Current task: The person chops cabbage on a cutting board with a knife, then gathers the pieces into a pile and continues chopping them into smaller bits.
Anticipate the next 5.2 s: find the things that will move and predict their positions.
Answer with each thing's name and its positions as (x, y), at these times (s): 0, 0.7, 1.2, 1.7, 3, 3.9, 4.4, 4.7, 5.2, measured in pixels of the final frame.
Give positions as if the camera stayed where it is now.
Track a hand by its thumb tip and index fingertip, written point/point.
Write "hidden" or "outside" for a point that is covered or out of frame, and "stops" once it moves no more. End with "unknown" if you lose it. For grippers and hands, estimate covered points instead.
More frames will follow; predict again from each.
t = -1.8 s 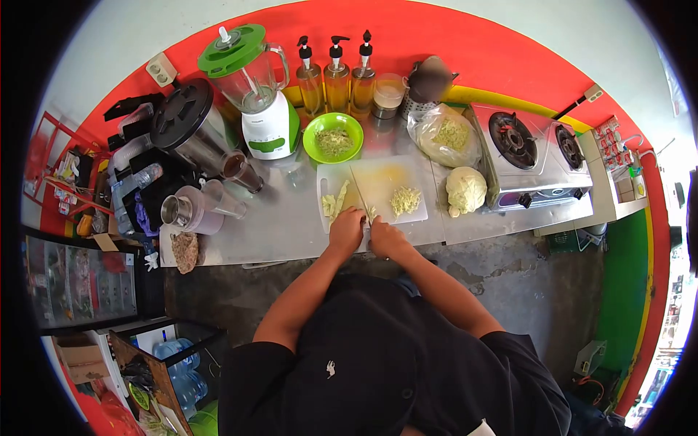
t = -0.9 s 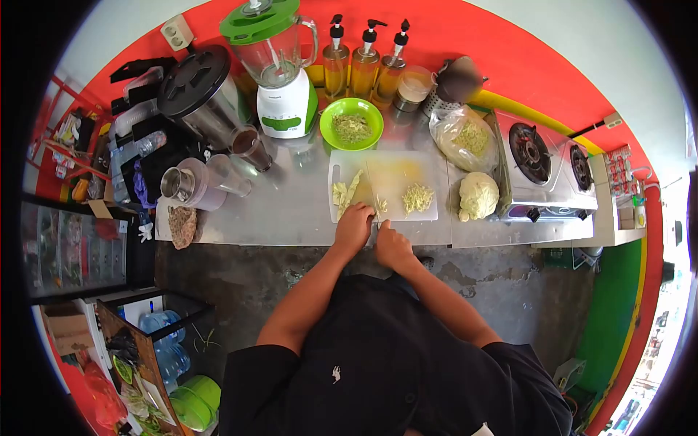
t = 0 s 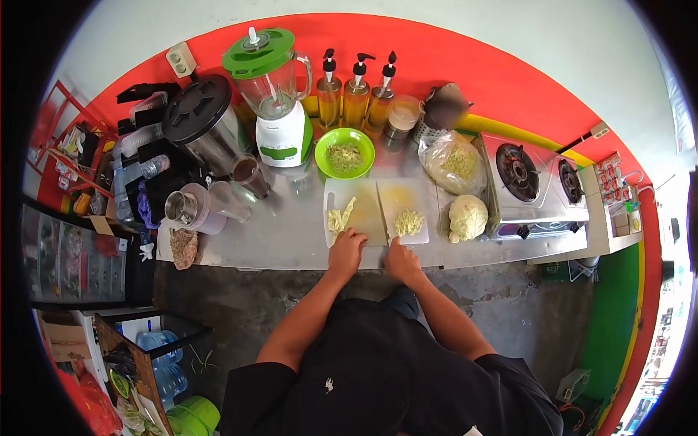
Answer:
kitchen knife: (384, 218) (385, 218) (376, 222) (375, 219) (374, 223) stops
right hand: (389, 254)/(396, 245) (391, 250)/(397, 243) (380, 255)/(387, 247) (380, 250)/(386, 242) (376, 259)/(385, 249) (374, 257)/(385, 246) stops

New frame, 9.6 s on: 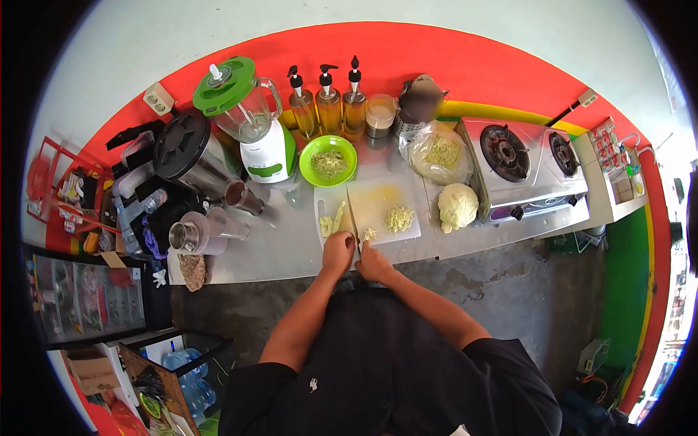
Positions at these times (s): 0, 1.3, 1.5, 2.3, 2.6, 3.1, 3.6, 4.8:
kitchen knife: (354, 225) (363, 225) (383, 216) (372, 220) (375, 221) (379, 231) (377, 227) (374, 217)
long cabbage strip: (338, 216) (338, 214) (337, 216) (357, 232) (357, 231) (363, 233) stops
left hand: (353, 238)/(352, 237) (341, 224)/(338, 221) (336, 225)/(335, 219) (342, 248)/(342, 234) (348, 245)/(353, 231) (360, 242)/(369, 230) (369, 229)/(369, 226) (369, 226)/(367, 223)
right hand: (359, 259)/(367, 248) (375, 257)/(380, 248) (388, 248)/(396, 241) (380, 250)/(387, 240) (382, 251)/(388, 242) (383, 260)/(392, 252) (382, 258)/(392, 249) (381, 250)/(389, 238)

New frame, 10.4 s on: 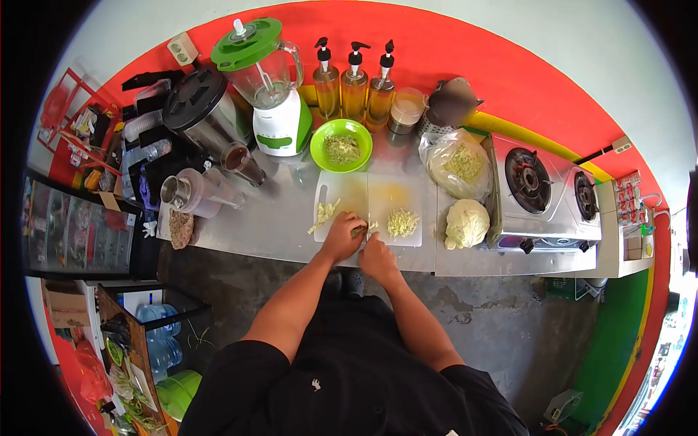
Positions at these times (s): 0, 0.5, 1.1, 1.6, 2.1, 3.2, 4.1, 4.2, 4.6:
kitchen knife: (368, 215) (368, 216) (367, 214) (368, 216) (367, 221) (383, 216) (373, 223) stops
right hand: (363, 250)/(376, 241) (362, 251)/(375, 242) (363, 250)/(376, 243) (362, 252)/(376, 245) (362, 257)/(374, 251) (380, 255)/(392, 249) (377, 258)/(384, 247) stops

